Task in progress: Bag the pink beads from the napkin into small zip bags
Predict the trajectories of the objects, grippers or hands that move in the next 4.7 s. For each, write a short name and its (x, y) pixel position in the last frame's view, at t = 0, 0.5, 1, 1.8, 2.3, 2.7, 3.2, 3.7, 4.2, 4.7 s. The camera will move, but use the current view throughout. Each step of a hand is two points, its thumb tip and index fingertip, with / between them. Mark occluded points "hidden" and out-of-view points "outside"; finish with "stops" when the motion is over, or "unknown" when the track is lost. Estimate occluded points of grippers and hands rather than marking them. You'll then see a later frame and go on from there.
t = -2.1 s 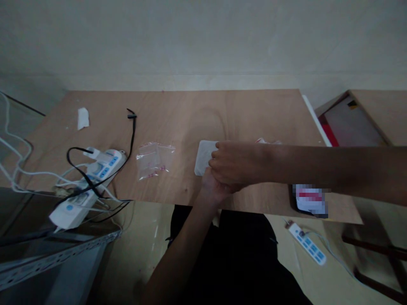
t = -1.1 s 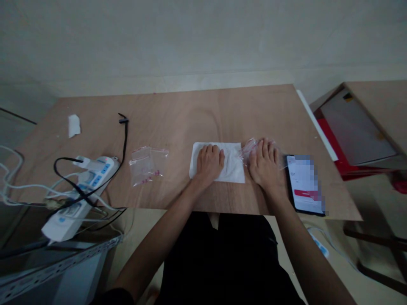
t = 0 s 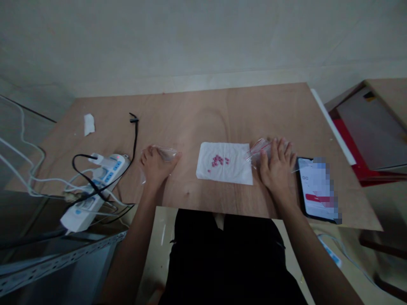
clear zip bag: (164, 158) (173, 161) (192, 198) (197, 188) (204, 207) (213, 207) (216, 191) (217, 179) (264, 156) (262, 151)
left hand: (179, 155)/(158, 146) (177, 155)/(176, 152) (191, 186)/(186, 189) (201, 195)/(201, 205) (196, 201)/(195, 219) (196, 202)/(188, 225) (208, 169)/(213, 170) (211, 165)/(216, 174) (223, 151)/(222, 157) (223, 150)/(221, 154)
right hand: (263, 153)/(274, 140) (266, 156)/(268, 143) (198, 187)/(193, 196) (209, 192)/(202, 195) (203, 246)/(197, 182) (206, 236)/(205, 194) (211, 182)/(211, 190) (220, 179)/(218, 168) (266, 151)/(278, 138) (258, 156)/(270, 144)

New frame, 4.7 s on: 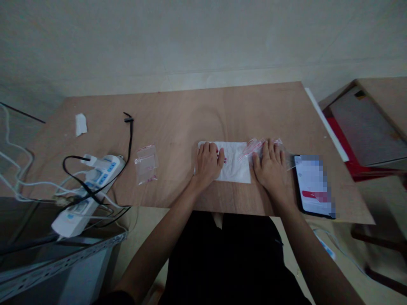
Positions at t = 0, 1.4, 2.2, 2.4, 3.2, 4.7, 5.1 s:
clear zip bag: (146, 165) (148, 171) (191, 184) (191, 185) (205, 190) (217, 173) (269, 142)
left hand: (221, 149)/(218, 153) (144, 171)/(144, 171) (191, 190)/(193, 185) (192, 190)/(192, 191) (195, 200)/(193, 215) (216, 158)/(218, 159) (207, 147)/(208, 158)
right hand: (256, 154)/(267, 142) (255, 161)/(253, 147) (207, 199)/(192, 187) (207, 202)/(194, 191) (222, 191)/(216, 190) (211, 176)/(218, 172) (259, 144)/(267, 124)

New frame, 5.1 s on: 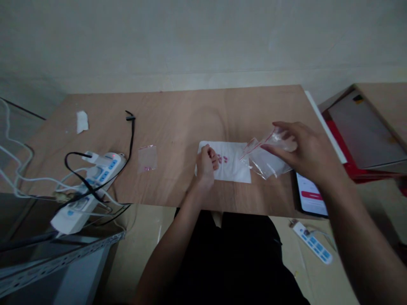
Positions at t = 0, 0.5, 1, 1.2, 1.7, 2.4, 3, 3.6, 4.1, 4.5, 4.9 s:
clear zip bag: (270, 142) (261, 152) (258, 151) hidden hidden hidden hidden hidden hidden hidden hidden
smaller clear zip bag: (148, 158) (148, 158) (148, 158) (148, 158) (152, 154) (155, 162) (154, 178) (158, 178) (209, 166) (238, 156) (230, 163)
left hand: (209, 146)/(210, 157) (223, 150)/(221, 154) (223, 147)/(220, 151) (196, 150)/(196, 152) (159, 154)/(159, 153) (161, 163)/(161, 164) (164, 180)/(165, 179) (168, 184)/(169, 186) (202, 156)/(202, 160) (234, 162)/(236, 161) (231, 167)/(234, 162)
right hand: (261, 144)/(269, 124) (251, 156)/(265, 142) (253, 156)/(264, 143) (255, 155)/(268, 142) (264, 155)/(282, 138) (265, 155)/(274, 142) (265, 155)/(274, 142) (266, 155)/(274, 143) (213, 171)/(210, 172) (236, 170)/(228, 165) (236, 173)/(229, 164)

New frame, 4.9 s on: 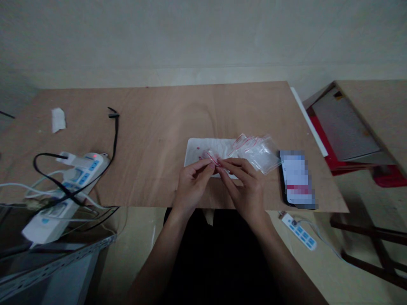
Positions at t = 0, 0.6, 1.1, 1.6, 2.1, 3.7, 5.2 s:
smaller clear zip bag: (214, 160) (221, 162) (218, 169) (232, 167) (245, 158) (220, 160) hidden
left hand: (217, 164)/(221, 159) (217, 169)/(222, 169) (207, 161)/(208, 171) (222, 167)/(218, 175) (228, 157)/(228, 163) (213, 147)/(213, 150) (212, 147)/(209, 148)
right hand: (222, 170)/(215, 161) (219, 173)/(213, 173) (228, 169)/(226, 164) (219, 188)/(221, 156) (226, 168)/(227, 147) (198, 133)/(214, 133) (250, 153)/(252, 144)

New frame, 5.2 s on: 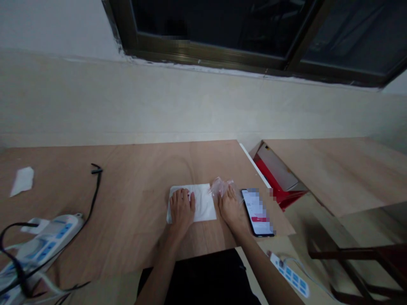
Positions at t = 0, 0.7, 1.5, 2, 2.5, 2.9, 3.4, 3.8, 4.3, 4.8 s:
stack of clear zip bags: (221, 188) (222, 187) (231, 180) (174, 201) (127, 211) (133, 213) (133, 213) (128, 210) (132, 209) (132, 209)
clear zip bag: hidden hidden hidden hidden (98, 222) (95, 246) (84, 267) (63, 274) (131, 240) (196, 233)
left hand: (191, 194)/(189, 195) (191, 193)/(189, 194) (192, 195)/(187, 190) (178, 199)/(174, 199) (126, 216)/(94, 218) (150, 222)/(125, 216) (98, 262)/(69, 268) (70, 276)/(68, 277) (135, 238)/(139, 230) (191, 220)/(188, 214)
right hand: (222, 195)/(223, 188) (217, 195)/(222, 187) (232, 185)/(225, 189) (181, 204)/(180, 204) (223, 194)/(221, 187) (226, 188)/(222, 190) (138, 227)/(136, 210) (132, 226)/(125, 216) (143, 214)/(139, 209) (196, 229)/(200, 215)

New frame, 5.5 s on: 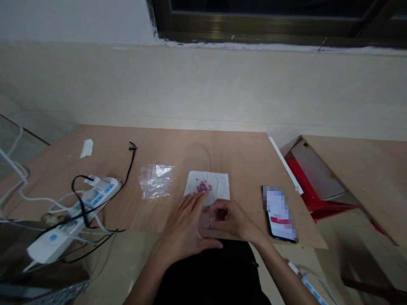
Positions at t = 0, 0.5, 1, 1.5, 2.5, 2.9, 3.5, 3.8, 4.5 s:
clear zip bag: (208, 220) (187, 218) (192, 215) (197, 204) (208, 199) (210, 195) (212, 202) (213, 203) (211, 207)
left hand: (217, 236)/(209, 197) (199, 216)/(192, 216) (201, 214)/(196, 214) (205, 204)/(199, 199) (201, 196)/(201, 201) (203, 190)/(202, 194) (211, 193)/(210, 195) (212, 196)/(212, 196) (211, 198)/(214, 199)
right hand: (205, 227)/(206, 220) (211, 189)/(206, 188) (207, 190)/(207, 184) (208, 186)/(205, 187) (215, 195)/(217, 186) (211, 190)/(212, 185) (212, 192)/(215, 200) (215, 195)/(210, 200) (216, 199)/(213, 200)

